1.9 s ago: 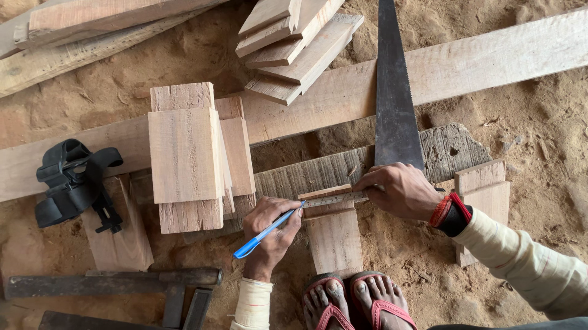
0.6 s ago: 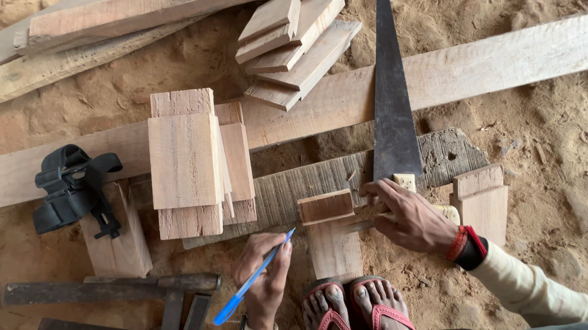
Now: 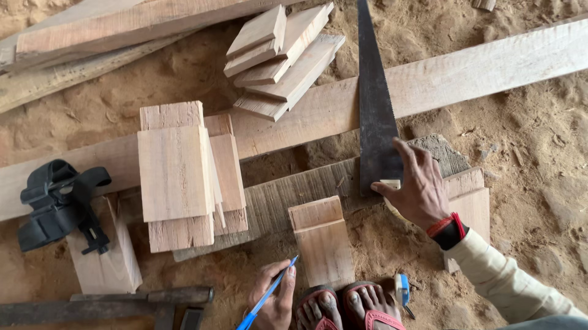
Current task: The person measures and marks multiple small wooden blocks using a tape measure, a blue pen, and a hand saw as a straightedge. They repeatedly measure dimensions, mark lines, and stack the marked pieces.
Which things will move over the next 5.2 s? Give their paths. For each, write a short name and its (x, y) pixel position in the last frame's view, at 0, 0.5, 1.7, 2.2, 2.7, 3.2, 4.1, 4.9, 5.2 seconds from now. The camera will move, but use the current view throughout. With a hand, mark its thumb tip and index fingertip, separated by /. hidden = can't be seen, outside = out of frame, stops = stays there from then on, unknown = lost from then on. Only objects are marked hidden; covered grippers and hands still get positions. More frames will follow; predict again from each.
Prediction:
blue pen: (267, 294) (262, 300) (268, 305) (271, 308) (275, 300) (317, 245) (320, 238) (255, 268) (257, 272)
hand saw with cream handle: (377, 124) (377, 133) (336, 125) (336, 127) (335, 127) (336, 126) (336, 127) (306, 132) (305, 133)
left hand: (290, 271)/(287, 264) (282, 276)/(280, 269) (286, 284)/(285, 277) (291, 288)/(290, 281) (291, 281)/(292, 269) (328, 225)/(324, 213) (333, 219)/(330, 216) (262, 247)/(256, 232) (264, 252)/(257, 238)
right hand: (375, 187)/(400, 134) (387, 176)/(387, 162) (352, 188)/(350, 157) (352, 188)/(350, 155) (352, 188)/(349, 159) (352, 187)/(349, 155) (350, 187)/(347, 158) (320, 194)/(325, 172) (318, 194)/(323, 175)

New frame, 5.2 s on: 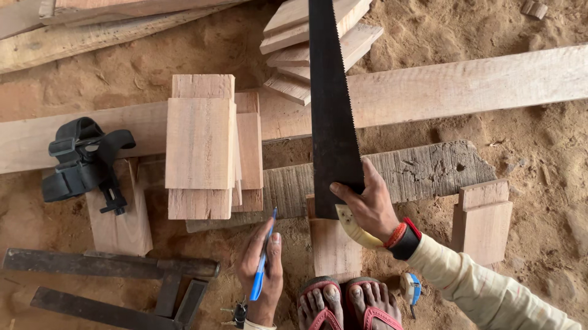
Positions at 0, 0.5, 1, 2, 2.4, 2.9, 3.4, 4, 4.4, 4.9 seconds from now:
blue pen: (265, 254) (266, 257) (267, 258) (268, 261) (276, 257) (294, 242) (305, 248) (305, 258) (282, 243) (297, 253)
hand saw with cream handle: (333, 122) (333, 122) (334, 123) (331, 124) (331, 124) (330, 125) (330, 125) (328, 122) (338, 120) (420, 121)
left hand: (274, 236)/(269, 221) (276, 238)/(270, 223) (276, 240)/(271, 225) (277, 243)/(272, 229) (286, 240)/(282, 232) (306, 229)/(300, 210) (315, 235)/(311, 219) (314, 238)/(313, 229) (298, 234)/(293, 215) (324, 254)/(300, 232)
right hand: (335, 185)/(342, 167) (337, 183)/(343, 163) (336, 184)/(342, 163) (336, 183)/(344, 161) (336, 183)/(345, 160) (336, 184)/(344, 160) (335, 185)/(345, 161) (333, 183)/(343, 163) (341, 183)/(344, 158) (412, 153)/(444, 128)

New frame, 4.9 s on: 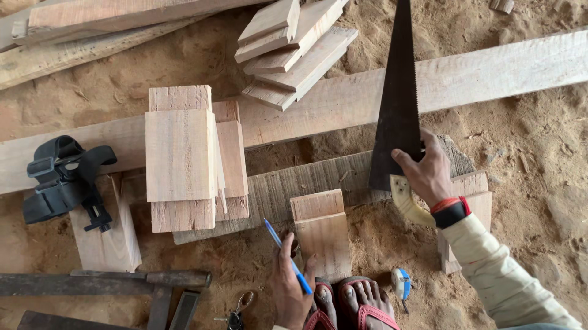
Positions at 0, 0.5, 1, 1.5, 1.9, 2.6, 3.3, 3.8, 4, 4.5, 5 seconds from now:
blue pen: (288, 257) (279, 266) (268, 271) (307, 262) (299, 261) (299, 263) (296, 275) (303, 271) (329, 272) (328, 276) (311, 271)
blue and white tape measure: (401, 283) (401, 283) (401, 283) (401, 283) (401, 283) (401, 283) (397, 275) (395, 270) (364, 287) (362, 300) (352, 276)
small wooden block with tenons: (322, 237) (321, 234) (317, 244) (354, 241) (337, 232) (326, 230) (331, 236) stops
left hand: (315, 256)/(289, 236) (302, 258)/(279, 240) (295, 264)/(271, 246) (336, 272)/(316, 244) (322, 256)/(305, 236) (313, 256)/(296, 245) (308, 265)/(296, 249) (328, 285)/(321, 265) (356, 293)/(344, 266) (353, 303)/(347, 279) (337, 273)/(328, 268)
right hand: (394, 150)/(423, 124) (342, 266)/(352, 241) (337, 270)/(342, 245) (370, 250)/(362, 225) (354, 224)/(362, 198) (342, 248)/(348, 228) (379, 294)/(379, 266) (396, 276)/(379, 230) (370, 287)/(354, 230) (359, 316)/(338, 232) (344, 295)/(329, 249)

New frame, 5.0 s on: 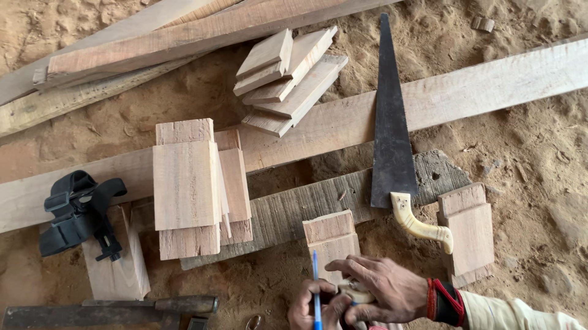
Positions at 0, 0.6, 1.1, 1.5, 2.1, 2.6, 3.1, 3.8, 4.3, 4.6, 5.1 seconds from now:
blue pen: (317, 291) (268, 270) (285, 290) (272, 288) (289, 265) (287, 264) (285, 263) (284, 263) (270, 258) stops
blue and white tape measure: (356, 295) (365, 228) (358, 228) (359, 227) (360, 228) (360, 227) (360, 227) (361, 227) (361, 222) stops
left hand: (343, 293)/(334, 288) (284, 254)/(277, 254) (299, 277)/(293, 269) (276, 279)/(279, 258) (308, 247)/(307, 237) (312, 248)/(308, 243) (310, 247)/(307, 242) (308, 248)/(306, 242) (297, 238)/(297, 233) stops
right hand: (349, 315)/(333, 268) (357, 228)/(364, 227) (349, 231)/(358, 221) (350, 232)/(359, 219) (351, 232)/(362, 219) (350, 233)/(360, 218) (350, 233)/(360, 218) (350, 233)/(359, 219) (349, 225)/(359, 216) stops

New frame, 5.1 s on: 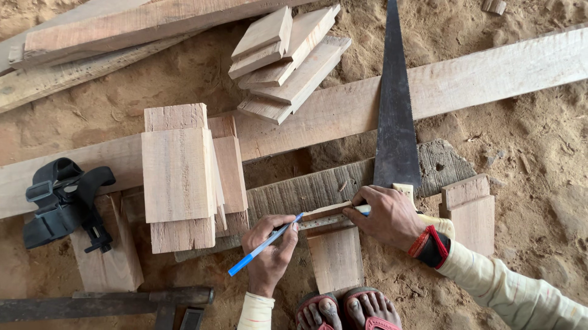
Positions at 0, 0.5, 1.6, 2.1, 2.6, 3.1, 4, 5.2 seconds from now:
blue pen: (266, 245) (275, 251) (275, 249) (275, 248) (265, 250) (287, 249) (283, 262) (319, 251)
blue and white tape measure: (362, 210) (362, 210) (361, 210) (360, 210) (361, 210) (361, 210) (371, 218) (367, 219)
left hand: (294, 225)/(292, 220) (302, 230)/(300, 226) (304, 227)/(301, 223) (301, 228)/(300, 224) (285, 224)/(288, 216) (307, 231)/(301, 224) (305, 241)/(293, 231) (342, 233)/(340, 225)
right hand: (346, 213)/(357, 206) (346, 213)/(357, 204) (345, 212)/(356, 202) (344, 212)/(355, 202) (346, 213)/(356, 202) (347, 213)/(355, 196) (362, 221)/(358, 216) (361, 223)/(356, 217)

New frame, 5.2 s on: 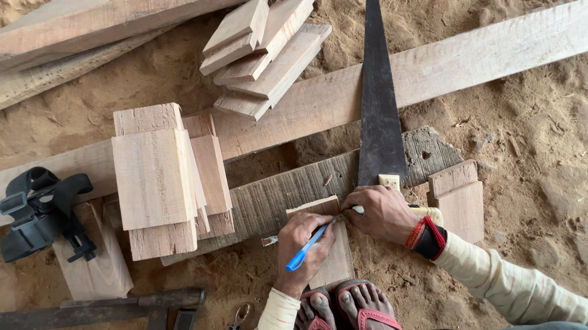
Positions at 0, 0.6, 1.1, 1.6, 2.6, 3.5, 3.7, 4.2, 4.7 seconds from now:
blue pen: (309, 245) (309, 246) (308, 247) (307, 246) (294, 240) (302, 241) stops
left hand: (331, 225)/(329, 218) (331, 225)/(329, 218) (331, 225)/(327, 218) (330, 226)/(326, 219) (322, 218)/(319, 210) stops

